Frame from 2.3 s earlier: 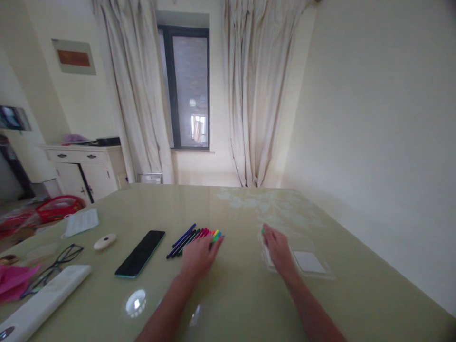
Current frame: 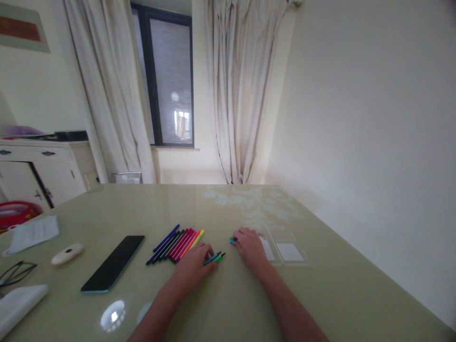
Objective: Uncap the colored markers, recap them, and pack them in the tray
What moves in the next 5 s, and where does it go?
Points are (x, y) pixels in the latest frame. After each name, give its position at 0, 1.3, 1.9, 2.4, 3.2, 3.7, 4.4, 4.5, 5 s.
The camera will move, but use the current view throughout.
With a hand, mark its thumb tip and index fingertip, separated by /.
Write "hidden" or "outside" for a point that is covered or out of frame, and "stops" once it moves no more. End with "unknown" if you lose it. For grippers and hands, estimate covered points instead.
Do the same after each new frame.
yellow marker: (197, 239) (219, 246) (213, 253) (211, 263) stops
orange marker: (193, 240) (193, 240) (193, 240) (200, 245) (200, 245) (213, 257) (210, 260) stops
pink marker: (187, 244) (187, 244) (187, 244) (187, 244) (187, 244) (187, 244) (207, 244) (215, 248) (196, 245)
yellow marker cap: (202, 233) (224, 243) (232, 243) (233, 240) stops
orange marker cap: hidden (198, 235) (198, 235) (204, 241) (242, 233) (233, 240) stops
pink marker cap: hidden hidden hidden hidden hidden (193, 234) (214, 241) (219, 247) (244, 234)
left hand: (215, 261)/(213, 258) (213, 243)/(215, 247) (210, 249)/(209, 254) (198, 244)/(196, 246) (200, 241)/(204, 242) (219, 261)/(213, 255) (205, 244)/(204, 247) (212, 247)/(213, 249) (196, 242)/(196, 247)
right hand: (235, 240)/(233, 241) (227, 241)/(224, 242) (235, 242)/(234, 243) (230, 242)/(228, 236) (244, 232)/(239, 234) (235, 241)/(234, 242) (223, 245)/(220, 234) (219, 250)/(217, 244) (243, 233)/(240, 233)

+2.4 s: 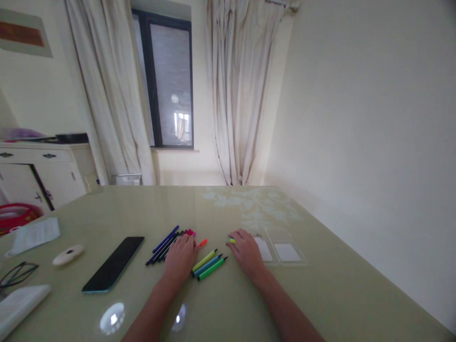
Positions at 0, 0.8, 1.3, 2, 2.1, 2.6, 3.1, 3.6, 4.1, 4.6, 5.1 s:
orange marker: (199, 245) (198, 245) (211, 256) (207, 260) stops
pink marker: (186, 246) (186, 246) (186, 246) (206, 244) (213, 248) (195, 246) (207, 255) (209, 255) (209, 256) (209, 257) (205, 259)
orange marker cap: (204, 241) (241, 234) (232, 240) (232, 242) (232, 242) (233, 243) hidden hidden hidden hidden hidden
pink marker cap: hidden hidden (192, 234) (213, 242) (218, 247) (243, 234) (231, 242) stops
left hand: (197, 245)/(195, 247) (199, 242)/(203, 243) (218, 261)/(212, 255) (204, 245)/(203, 248) (211, 247)/(212, 249) (196, 243)/(195, 247) (218, 264)/(211, 255) (218, 266)/(213, 255) (216, 269)/(212, 258) (210, 272)/(214, 259) (209, 262)/(209, 251)
right hand: (229, 243)/(227, 236) (243, 233)/(238, 235) (234, 241)/(233, 243) (222, 245)/(219, 234) (218, 250)/(216, 245) (242, 233)/(239, 233) (232, 242)/(231, 245) stops

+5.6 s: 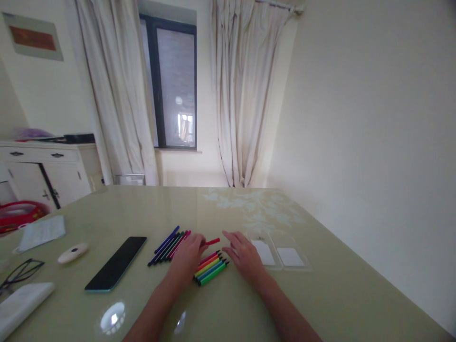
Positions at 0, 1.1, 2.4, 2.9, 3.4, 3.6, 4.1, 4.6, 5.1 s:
red marker: (207, 244) (203, 258) stops
magenta marker: (180, 245) (185, 240) (203, 253) (199, 257) stops
brown marker: (175, 246) (175, 246) (175, 246) (180, 240) (212, 246) (218, 249) (192, 242) (196, 253) (196, 253)
dark green marker: (171, 247) (171, 247) (171, 247) (171, 247) (171, 247) (171, 247) (171, 247) (178, 239) (206, 242)
red marker cap: (215, 240) (233, 244) hidden hidden hidden hidden (233, 243) stops
magenta marker cap: hidden (188, 234) (233, 245) stops
brown marker cap: hidden hidden (185, 233) (183, 236) (218, 244) (222, 250) (246, 237) (243, 241) (242, 243)
dark green marker cap: hidden hidden (180, 234) (180, 234) (180, 234) (180, 234) (180, 235) (179, 235) (212, 239)
left hand: (205, 246)/(205, 249) (184, 243)/(182, 242) (199, 245)/(200, 246) (180, 244)/(179, 244) (207, 246)/(211, 246) (217, 250)/(219, 253) (194, 242)/(197, 242) (177, 242)/(175, 241) (201, 245)/(203, 243)
right hand: (226, 246)/(222, 238) (234, 247)/(233, 248) (235, 247)/(233, 248) (235, 246)/(233, 249) (225, 248)/(222, 237) (222, 251)/(219, 250) (247, 237)/(243, 237) (243, 242)/(243, 242) (227, 246)/(226, 235)

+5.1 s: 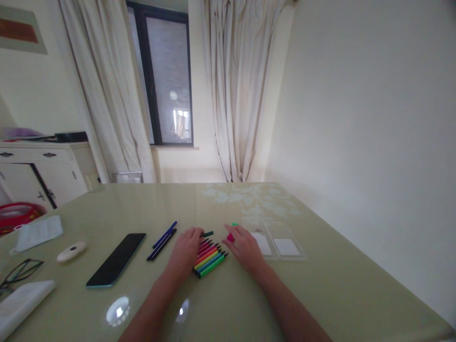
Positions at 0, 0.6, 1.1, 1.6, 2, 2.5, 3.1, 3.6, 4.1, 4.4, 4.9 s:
dark green marker: (204, 236) (188, 236) (190, 247) stops
black marker: (164, 244) (168, 239) (172, 235) (209, 237) (213, 242) (190, 243) (186, 245) stops
dark purple marker: (160, 246) (160, 246) (160, 246) (160, 246) (160, 246) (160, 246) (181, 234) (218, 245) (218, 246) (217, 245) (179, 237)
dark green marker cap: (210, 233) (247, 227) (241, 236) hidden hidden hidden hidden hidden hidden hidden hidden
black marker cap: hidden hidden (174, 231) (215, 236) (226, 236) (240, 236) (238, 238) hidden hidden hidden hidden
dark purple marker cap: hidden hidden hidden (172, 234) (172, 234) (179, 232) (186, 229) (199, 235) (213, 241) (222, 245) (241, 235)
left hand: (199, 240)/(202, 237) (189, 235)/(191, 236) (171, 236)/(169, 235) (203, 239)/(206, 238) (206, 240)/(207, 245) (184, 235)/(185, 237) (181, 235)/(181, 235) (216, 248)/(218, 248) (217, 247)/(217, 251) (216, 248)/(220, 246) (180, 237)/(181, 236)
right hand: (226, 239)/(224, 229) (246, 228)/(243, 228) (240, 237)/(240, 239) (224, 241)/(221, 229) (232, 235)/(227, 234) (240, 236)/(240, 236) (233, 237)/(234, 236) (219, 249)/(219, 246) (218, 251)/(219, 249) (222, 247)/(218, 245) (240, 236)/(240, 238)

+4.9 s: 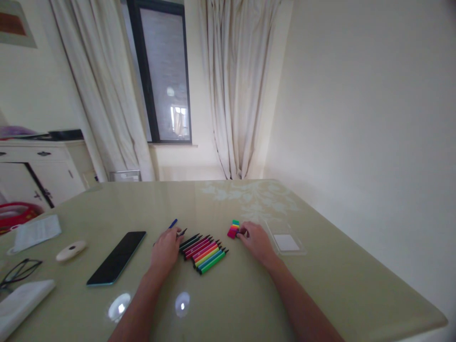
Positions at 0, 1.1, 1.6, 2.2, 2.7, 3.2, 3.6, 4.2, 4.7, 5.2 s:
bright green marker: (214, 262) (214, 262) (214, 262) (214, 262) (215, 258) (211, 249) (206, 259) (212, 255) (206, 247) (203, 250)
light blue marker: (212, 259) (212, 259) (212, 259) (212, 259) (213, 255) (206, 249) (203, 255) (204, 249) (205, 245) (202, 248)
yellow marker: (208, 256) (208, 256) (208, 256) (208, 256) (211, 251) (205, 247) (203, 248) (205, 247) (205, 242) (201, 245)
orange marker: (207, 254) (207, 254) (207, 254) (207, 254) (210, 247) (204, 243) (201, 245) (205, 243) (205, 238) (202, 241)
pink marker: (205, 251) (205, 251) (205, 251) (205, 251) (209, 246) (203, 241) stops
red marker: (203, 249) (203, 249) (203, 249) (203, 249) (207, 243) (202, 238) stops
magenta marker: (199, 248) (199, 248) (199, 248) (199, 248) (207, 240) (202, 236) stops
brown marker: (197, 245) (197, 245) (197, 245) (197, 245) (200, 239) (202, 234) (202, 232) (203, 231) hidden hidden
dark purple marker: (180, 235) (175, 245) hidden hidden (173, 249) (173, 239) (177, 236) (182, 232) (186, 229) (186, 227)
dark blue marker: (171, 226) (220, 239) (186, 229) (190, 235) (180, 241) (178, 233) (191, 226) (188, 230) (187, 225) (186, 224)
dark blue marker cap: (175, 221) (225, 238) (241, 224) (241, 226) (240, 228) hidden hidden hidden (239, 227) (239, 227)
left hand: (181, 234)/(182, 234) (216, 243)/(219, 243) (193, 232)/(188, 233) (201, 241)/(189, 234) (219, 255)/(196, 236) (209, 246)/(192, 227) (195, 235)/(182, 225) (212, 242)/(197, 225) (214, 245)/(200, 225) (204, 248)/(199, 229)
right hand: (240, 233)/(240, 234) (223, 241)/(222, 236) (239, 227)/(235, 224) (245, 228)/(238, 226) (243, 228)/(240, 228) (241, 228)/(238, 227) (240, 230)/(238, 228) (242, 229)/(240, 228) (248, 229)/(245, 228) (253, 228)/(250, 224)

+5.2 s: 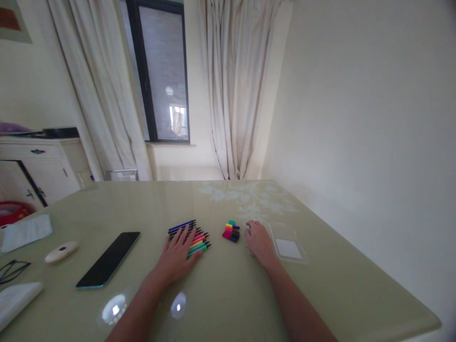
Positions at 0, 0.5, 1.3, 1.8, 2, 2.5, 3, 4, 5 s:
clear plastic marker tray: (276, 242) (270, 240) (267, 238) stops
magenta marker: (197, 234) (197, 229) (190, 231) (190, 231) (190, 231) (191, 232) (197, 227) (187, 235) (205, 234)
left hand: (200, 249)/(196, 229) (199, 244)/(194, 226) (179, 233)/(181, 234) (183, 233)/(185, 235) (187, 234)/(189, 236) (187, 236)/(187, 239) (194, 229)/(197, 228) (178, 234)/(180, 236) (201, 234)/(206, 233)
right hand: (249, 229)/(246, 225) (244, 228)/(241, 224) (228, 236)/(226, 236) stops

